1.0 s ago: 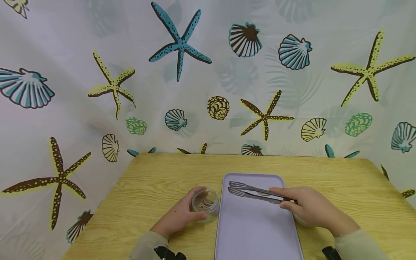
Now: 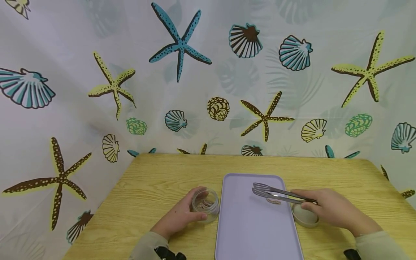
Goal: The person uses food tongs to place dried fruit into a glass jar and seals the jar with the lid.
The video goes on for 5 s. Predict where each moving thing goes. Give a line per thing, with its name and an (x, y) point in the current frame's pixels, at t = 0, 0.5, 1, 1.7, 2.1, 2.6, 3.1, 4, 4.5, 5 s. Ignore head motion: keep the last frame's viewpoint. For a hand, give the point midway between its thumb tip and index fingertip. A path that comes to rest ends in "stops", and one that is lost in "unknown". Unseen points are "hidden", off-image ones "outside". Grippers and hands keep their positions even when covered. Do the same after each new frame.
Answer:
metal food tongs: (284, 196) (289, 196) (290, 195) (283, 193) (271, 192) (251, 193) (238, 196) (255, 196) (273, 196) (292, 200)
dried fruit piece: (257, 190) (257, 190) (259, 188) (250, 183) (236, 183) (216, 185) hidden hidden hidden hidden
right hand: (275, 192) (280, 192) (280, 192) (276, 189) (266, 188) (249, 189) (237, 190) (250, 191) (266, 192) (284, 196)

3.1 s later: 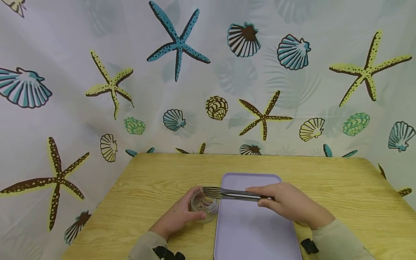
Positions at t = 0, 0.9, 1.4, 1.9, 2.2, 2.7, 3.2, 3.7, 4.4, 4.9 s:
metal food tongs: (237, 195) (253, 195) (271, 195) (291, 199) (298, 202) (301, 204) (299, 202) (291, 200) (265, 194) (247, 194)
dried fruit piece: (272, 201) (272, 201) (272, 201) (272, 201) (272, 201) (269, 198) (267, 196) (258, 192) (231, 189) (211, 190)
right hand: (236, 189) (248, 190) (264, 191) (282, 195) (288, 198) (291, 200) (290, 198) (284, 196) (261, 190) (245, 189)

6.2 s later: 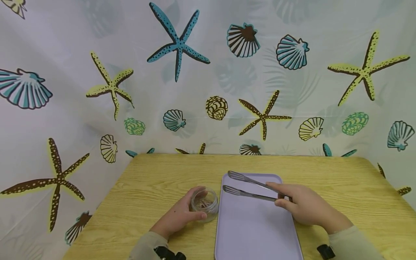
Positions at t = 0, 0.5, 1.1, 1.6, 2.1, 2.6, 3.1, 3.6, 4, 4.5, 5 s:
metal food tongs: (258, 190) (294, 186) (332, 187) (336, 197) (337, 200) stops
round jar lid: (304, 213) (304, 213) (304, 213) (304, 213) (304, 213) (304, 213) (304, 213) (305, 208) (305, 201) (291, 193) (263, 195)
right hand: (253, 186) (283, 185) (313, 184) (317, 193) (317, 194) (291, 192) (285, 201) (284, 201) (281, 192) (268, 183) (243, 186)

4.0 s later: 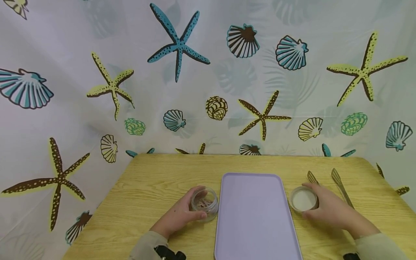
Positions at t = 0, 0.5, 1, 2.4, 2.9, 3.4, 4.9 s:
round jar lid: (304, 200) (290, 192) (263, 194) (212, 193) (208, 196) stops
small glass jar: (205, 204) (205, 204) (205, 204) (201, 201) (200, 202) stops
right hand: (281, 192) (267, 183) (243, 186) (199, 185) (195, 188) stops

